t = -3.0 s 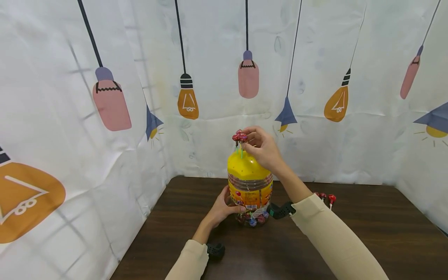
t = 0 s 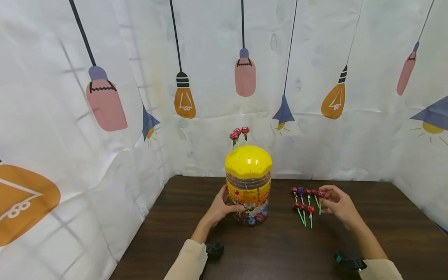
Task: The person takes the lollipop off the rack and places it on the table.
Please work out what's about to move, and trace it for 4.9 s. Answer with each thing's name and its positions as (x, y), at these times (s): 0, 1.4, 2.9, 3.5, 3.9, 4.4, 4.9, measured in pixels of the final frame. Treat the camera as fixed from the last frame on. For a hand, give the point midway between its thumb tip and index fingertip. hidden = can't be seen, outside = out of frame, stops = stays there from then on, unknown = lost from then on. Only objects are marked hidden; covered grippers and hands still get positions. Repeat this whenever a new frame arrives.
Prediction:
pink-red lollipop with green stick: (321, 196) (319, 209) stops
pink-red lollipop with yellow stick: (245, 131) (245, 131) (245, 131) (245, 131) (245, 132) (248, 125) (257, 125)
right hand: (315, 197) (314, 212) (281, 170) (245, 131) (239, 132) (240, 126) (248, 125)

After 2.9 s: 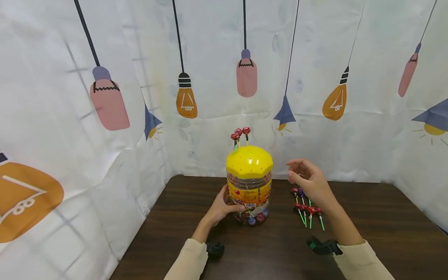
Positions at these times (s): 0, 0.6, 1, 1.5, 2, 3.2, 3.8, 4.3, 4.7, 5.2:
pink-red lollipop with yellow stick: (246, 132) (246, 132) (246, 132) (249, 126) (258, 126) (291, 153) (317, 177) (325, 190) (329, 198) (329, 205)
right hand: (282, 170) (246, 131) (241, 133) (241, 126) (249, 126) (283, 154) (310, 177) (318, 190) (322, 197) (322, 206)

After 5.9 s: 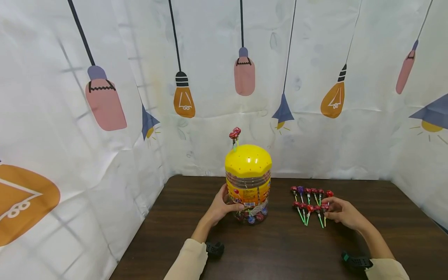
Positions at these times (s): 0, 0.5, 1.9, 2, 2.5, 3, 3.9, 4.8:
red lollipop with green stick: (233, 137) (233, 137) (233, 137) (233, 137) (233, 137) (233, 137) (243, 133) (278, 149)
right hand: (318, 210) (319, 212) (276, 169) (267, 161) (236, 137) (227, 137) (236, 132) (271, 150)

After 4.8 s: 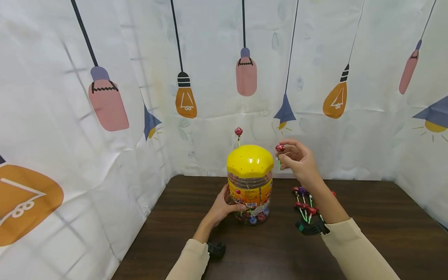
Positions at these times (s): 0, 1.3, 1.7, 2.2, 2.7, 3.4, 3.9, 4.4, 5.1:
red lollipop with green stick: (279, 149) (321, 184) (332, 190) (337, 199) (338, 206) (336, 210) (335, 212) (335, 212) hidden
right hand: (272, 150) (315, 185) (327, 191) (333, 200) (332, 209) (331, 213) (332, 215) (333, 210) (297, 179)

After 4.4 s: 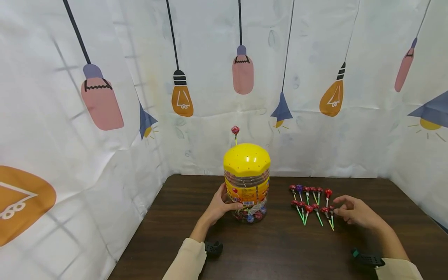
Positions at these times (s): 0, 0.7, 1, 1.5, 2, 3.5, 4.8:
red lollipop with yellow stick: (235, 131) (235, 131) (235, 131) (235, 131) (235, 132) (246, 123) (300, 156)
right hand: (330, 208) (293, 178) (270, 159) (241, 132) (231, 130) (237, 122) (293, 156)

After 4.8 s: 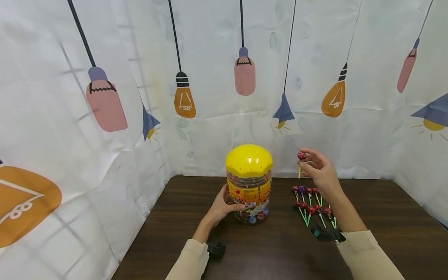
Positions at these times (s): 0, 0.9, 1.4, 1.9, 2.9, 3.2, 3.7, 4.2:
red lollipop with yellow stick: (302, 157) (337, 183) (342, 192) (345, 200) (343, 207) stops
right hand: (295, 156) (330, 184) (335, 193) (337, 202) (337, 210) (336, 211) (337, 212) (340, 209)

